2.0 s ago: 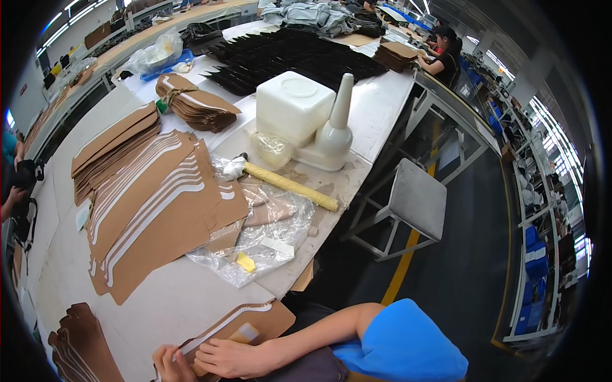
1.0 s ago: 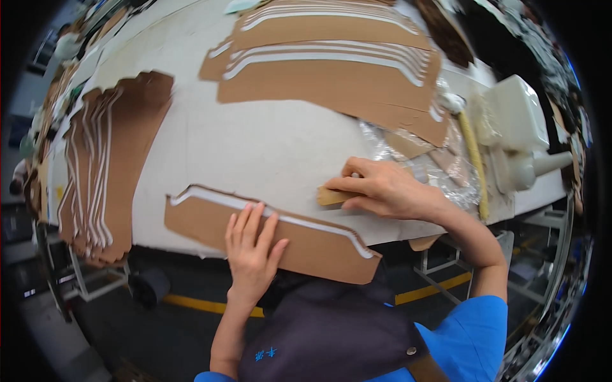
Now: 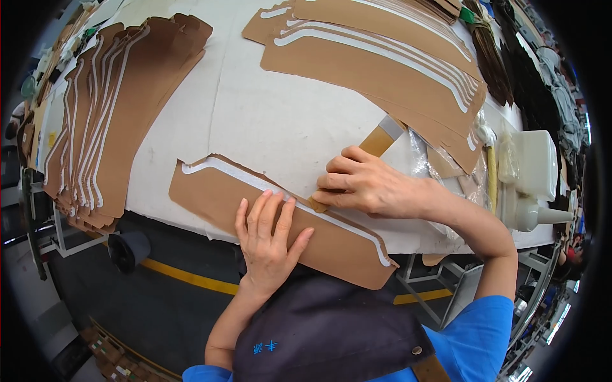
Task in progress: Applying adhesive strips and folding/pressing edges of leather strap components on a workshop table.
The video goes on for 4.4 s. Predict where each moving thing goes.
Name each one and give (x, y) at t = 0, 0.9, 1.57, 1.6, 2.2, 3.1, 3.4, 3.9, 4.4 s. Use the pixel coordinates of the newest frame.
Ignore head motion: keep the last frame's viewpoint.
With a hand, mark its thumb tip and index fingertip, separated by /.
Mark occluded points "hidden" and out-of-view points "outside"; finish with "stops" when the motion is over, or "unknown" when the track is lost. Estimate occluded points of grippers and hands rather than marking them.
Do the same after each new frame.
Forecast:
flat tan scraper with taped end: (359, 160) (311, 138) (269, 118) (267, 117) (261, 121) (233, 109) (221, 110) (309, 122) (451, 156)
left hand: (307, 230)/(294, 201) (268, 208)/(253, 183) (251, 196)/(229, 171) (251, 195)/(229, 171) (262, 208)/(239, 180) (257, 208)/(234, 183) (256, 207)/(234, 182) (246, 202)/(227, 182) (234, 187)/(229, 174)
right hand: (340, 206)/(324, 196) (299, 181)/(283, 178) (269, 155)/(245, 157) (268, 154)/(244, 156) (266, 157)/(241, 162) (244, 154)/(230, 160) (236, 152)/(228, 162) (295, 144)/(274, 129) (442, 162)/(446, 142)

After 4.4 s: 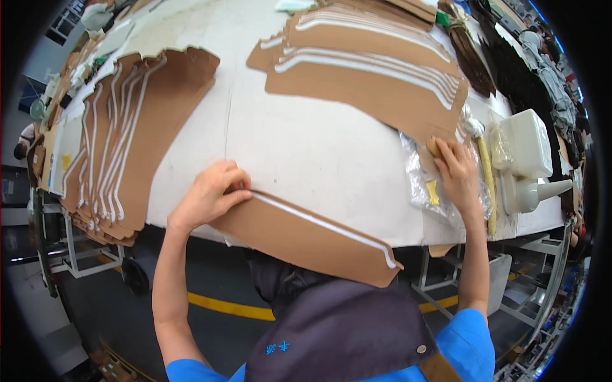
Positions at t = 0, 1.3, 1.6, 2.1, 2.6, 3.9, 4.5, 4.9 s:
brown leather piece with white strip: (301, 237) (153, 130) stops
flat tan scraper with taped end: (445, 153) hidden (454, 168) stops
brown leather piece with white strip: (373, 40) (379, 39) (511, 53) (350, 193) (300, 173) (286, 181) (283, 178) (275, 183)
left hand: (248, 198)/(244, 187) (319, 56)/(317, 43) (334, 54)/(325, 38) (299, 148)/(318, 142) (225, 148)/(231, 139) (347, 176)/(356, 174) (339, 194)/(343, 172) (347, 195)/(349, 171)
right hand: (439, 161)/(439, 141) (338, 46)/(335, 42) unknown

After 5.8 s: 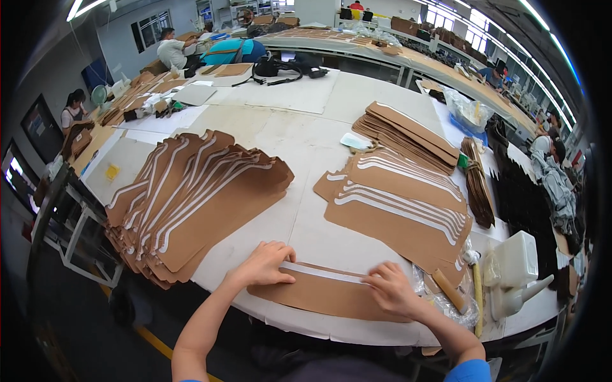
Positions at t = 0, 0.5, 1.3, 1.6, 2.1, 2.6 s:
brown leather piece with white strip: (325, 289) (342, 293) (348, 294) stops
left hand: (291, 277)/(291, 258) (289, 266)/(291, 254) (297, 285)/(293, 270) (296, 287)/(294, 272) (296, 288)/(293, 269) (297, 285)/(294, 265)
right hand: (371, 291)/(363, 282) (328, 271)/(324, 259) (307, 262)/(302, 261) (309, 265)/(303, 264) (320, 265)/(299, 266) (322, 263)/(306, 265)

